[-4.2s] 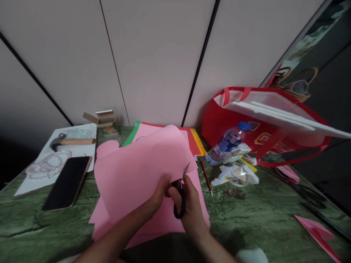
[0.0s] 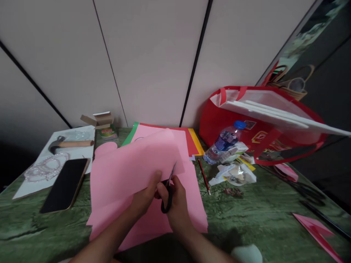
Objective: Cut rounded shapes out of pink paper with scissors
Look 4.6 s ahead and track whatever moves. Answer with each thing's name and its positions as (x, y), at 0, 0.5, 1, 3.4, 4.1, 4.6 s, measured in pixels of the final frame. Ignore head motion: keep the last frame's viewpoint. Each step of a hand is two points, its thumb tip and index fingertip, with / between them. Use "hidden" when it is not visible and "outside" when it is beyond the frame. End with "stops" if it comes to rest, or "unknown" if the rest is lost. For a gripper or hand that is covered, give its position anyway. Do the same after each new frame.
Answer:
small black-handled scissors: (167, 186) (171, 182) (172, 182) stops
left hand: (162, 172)/(160, 190) (158, 171)/(159, 172) (161, 171)/(164, 174) (163, 172)/(167, 178) (163, 171)/(168, 184) (162, 171)/(165, 185)
right hand: (158, 182)/(163, 185) (160, 181)/(165, 174) (162, 181)/(166, 175) (163, 180)/(169, 176) (164, 180)/(167, 177) (164, 178)/(169, 176)

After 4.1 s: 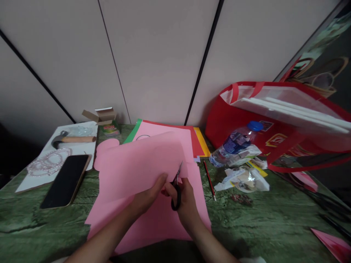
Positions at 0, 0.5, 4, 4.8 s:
pink paper sheet: (140, 169) (140, 169) (137, 162) (139, 160)
left hand: (165, 173)/(170, 188) (164, 173)/(167, 188) (164, 174)/(166, 187) (165, 175)/(166, 177)

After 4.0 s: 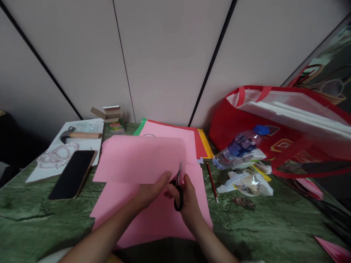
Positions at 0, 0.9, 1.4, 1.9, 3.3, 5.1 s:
pink paper sheet: (143, 159) (144, 158) (144, 158) hidden (145, 153) (149, 152)
left hand: (169, 172)/(170, 185) (169, 174)/(170, 176) (169, 174)/(169, 184) unknown

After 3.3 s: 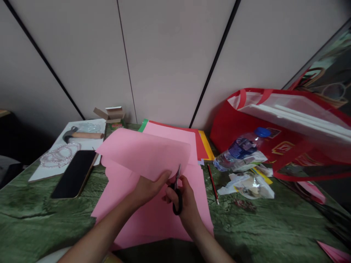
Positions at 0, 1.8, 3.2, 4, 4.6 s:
pink paper sheet: (147, 153) (151, 152) (152, 151) stops
left hand: (168, 172)/(168, 178) (170, 174)/(170, 183) (167, 173)/(168, 174) (165, 171)/(165, 170) (168, 171)/(169, 173)

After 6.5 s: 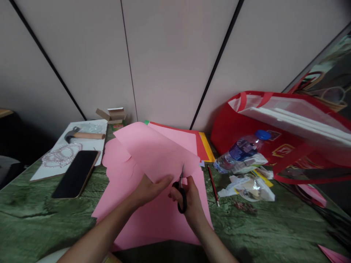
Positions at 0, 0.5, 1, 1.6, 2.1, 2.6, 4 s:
left hand: (170, 176)/(172, 180) (169, 174)/(170, 171) (168, 172)/(169, 166) (168, 172)/(168, 167) (171, 172)/(172, 173) (172, 176)/(173, 180) unknown
right hand: (169, 186)/(178, 176) (170, 186)/(179, 177) (170, 187)/(180, 177) (171, 186)/(180, 177) (169, 189)/(176, 178) stops

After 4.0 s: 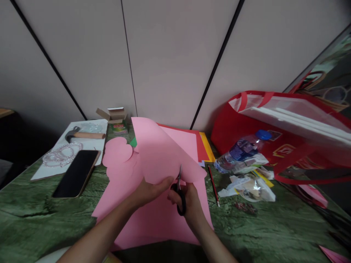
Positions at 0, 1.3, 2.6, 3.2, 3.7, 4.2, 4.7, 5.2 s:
pink paper sheet: hidden (166, 154) (172, 162) stops
right hand: (167, 191)/(175, 175) (166, 191)/(175, 171) (166, 194)/(173, 188) (167, 194)/(173, 188) (166, 195)/(174, 190) (167, 194)/(173, 191) stops

